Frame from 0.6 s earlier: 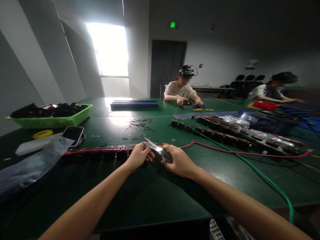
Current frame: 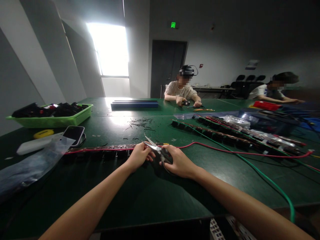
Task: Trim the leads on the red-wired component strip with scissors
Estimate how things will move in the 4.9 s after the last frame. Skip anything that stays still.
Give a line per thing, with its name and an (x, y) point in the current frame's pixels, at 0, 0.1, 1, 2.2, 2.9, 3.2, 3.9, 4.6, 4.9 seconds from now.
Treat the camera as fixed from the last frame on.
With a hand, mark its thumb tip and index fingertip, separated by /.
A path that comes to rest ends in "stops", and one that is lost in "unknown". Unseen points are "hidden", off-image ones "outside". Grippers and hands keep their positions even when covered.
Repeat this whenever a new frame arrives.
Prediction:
metal scissors with dark handles: (160, 150) (160, 150) (161, 150) (164, 146) (160, 150) (161, 150) (161, 151) (166, 143) (161, 148)
right hand: (163, 163)/(160, 149) (163, 163)/(160, 148) (164, 161)/(160, 149) (165, 158)/(166, 146) (163, 163)/(161, 149) (162, 163)/(160, 148) (162, 162)/(160, 148) (166, 153)/(167, 144) (163, 161)/(163, 147)

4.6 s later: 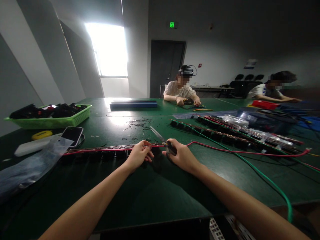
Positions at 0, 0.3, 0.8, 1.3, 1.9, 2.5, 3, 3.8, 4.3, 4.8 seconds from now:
metal scissors with dark handles: (165, 143) (160, 148) (160, 149) (159, 150) (159, 150) (160, 150) (160, 150) (162, 147) (160, 150) (160, 150)
right hand: (164, 153)/(166, 144) (162, 161)/(162, 147) (164, 160)/(161, 147) (164, 160)/(161, 147) (164, 160)/(161, 147) (165, 160)/(160, 148) (165, 161)/(161, 150) (162, 159)/(163, 147) (162, 161)/(161, 149) (162, 161)/(160, 148)

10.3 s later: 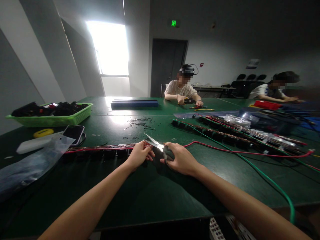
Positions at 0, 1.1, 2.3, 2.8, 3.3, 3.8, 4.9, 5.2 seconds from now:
metal scissors with dark handles: (162, 148) (161, 149) (161, 149) (167, 141) (162, 148) stops
right hand: (162, 160)/(164, 148) (162, 161)/(161, 148) (162, 162)/(163, 149) (166, 152)/(169, 144) (164, 159)/(164, 146) stops

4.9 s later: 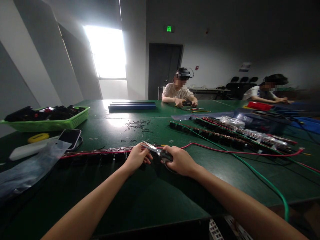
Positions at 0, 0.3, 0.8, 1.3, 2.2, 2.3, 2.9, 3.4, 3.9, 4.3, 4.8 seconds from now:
metal scissors with dark handles: (159, 152) (160, 152) (164, 147) (163, 147) (159, 152) (159, 152) (159, 152) (159, 152) (159, 152) (159, 152) (165, 145)
right hand: (164, 161)/(162, 151) (164, 161)/(163, 152) (165, 155)/(166, 150) (163, 159)/(166, 148) (164, 162)/(163, 152) (164, 162)/(163, 152) (161, 163)/(162, 153) (165, 161)/(162, 152) (166, 160)/(162, 152) (165, 161)/(161, 151) (167, 152)/(166, 149)

